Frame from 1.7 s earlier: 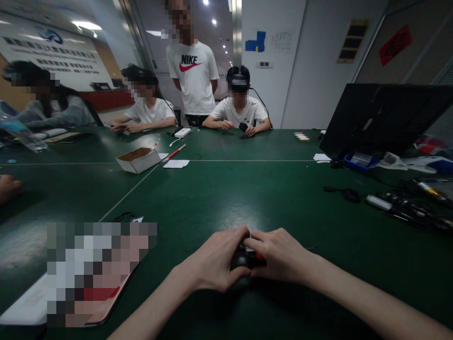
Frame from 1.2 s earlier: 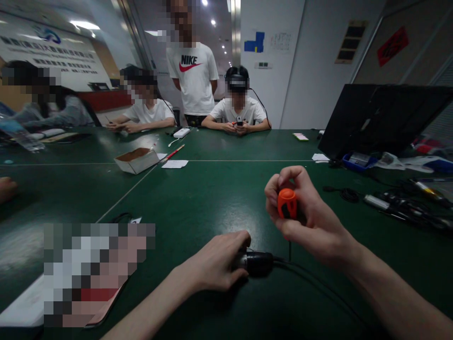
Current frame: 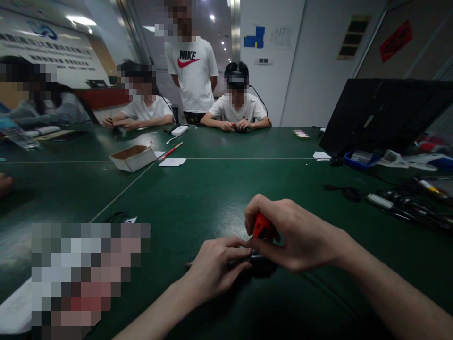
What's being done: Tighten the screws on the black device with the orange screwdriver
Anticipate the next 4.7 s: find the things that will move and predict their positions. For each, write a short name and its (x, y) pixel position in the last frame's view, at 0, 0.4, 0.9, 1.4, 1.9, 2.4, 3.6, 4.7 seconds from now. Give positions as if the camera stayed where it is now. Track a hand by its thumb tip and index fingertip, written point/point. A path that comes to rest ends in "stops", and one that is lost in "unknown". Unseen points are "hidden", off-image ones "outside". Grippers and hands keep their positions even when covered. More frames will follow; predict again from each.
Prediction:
orange screwdriver: (262, 228) (261, 227) (258, 230) (257, 233) (253, 235) (256, 244) (261, 241) (261, 239)
right hand: (252, 245)/(249, 229) (253, 245)/(249, 230) (250, 249)/(246, 233) (250, 251)/(243, 237) (244, 253)/(240, 237) (252, 261)/(251, 248) (261, 250)/(259, 246) (262, 246)/(259, 242)

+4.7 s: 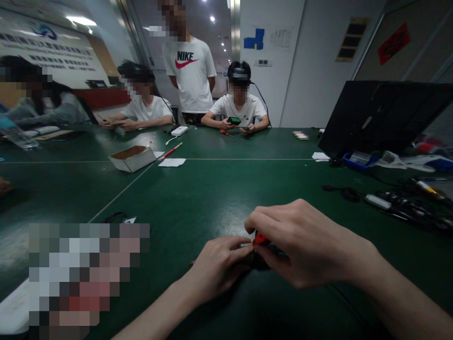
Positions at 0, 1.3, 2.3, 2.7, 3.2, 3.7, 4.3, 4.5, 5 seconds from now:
orange screwdriver: (260, 239) (262, 233) (268, 221) (267, 215) (267, 217) (267, 216) (267, 218) (266, 218) (269, 215)
black corded device: (255, 261) (256, 258) (262, 244) stops
left hand: (243, 264)/(257, 256) (244, 263)/(255, 258) (258, 244)/(261, 237) (253, 244)/(259, 234) (251, 248)/(257, 238) stops
right hand: (261, 246)/(258, 242) (259, 240)/(258, 234) (259, 226)/(266, 223) (266, 220)/(261, 215) (268, 223)/(260, 217) (267, 225)/(261, 217) (268, 226)/(263, 221) (264, 223)/(262, 220) (270, 223)/(263, 216)

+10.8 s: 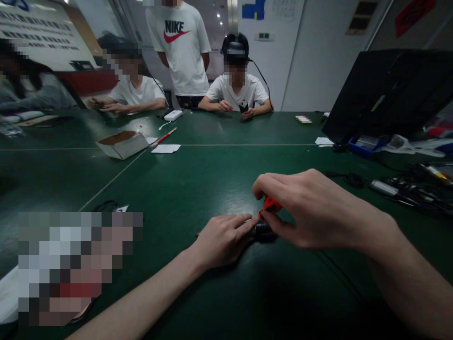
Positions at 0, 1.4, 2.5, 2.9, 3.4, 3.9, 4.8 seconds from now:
right hand: (270, 212)/(264, 204) (271, 215)/(266, 210) (261, 207)/(268, 200) (262, 208)/(260, 204) (266, 212)/(259, 209) (267, 215)/(261, 208) (262, 209)/(260, 203)

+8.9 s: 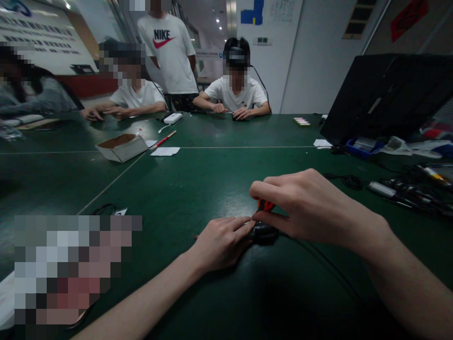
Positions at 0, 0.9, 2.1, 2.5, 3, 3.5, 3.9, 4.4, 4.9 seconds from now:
right hand: (260, 209)/(260, 205) (262, 213)/(261, 206) (265, 216)/(261, 209) (256, 211)/(266, 206) (257, 211)/(260, 205) (252, 211)/(259, 211) (268, 221)/(257, 222) (248, 199)/(251, 203) (253, 208)/(253, 200)

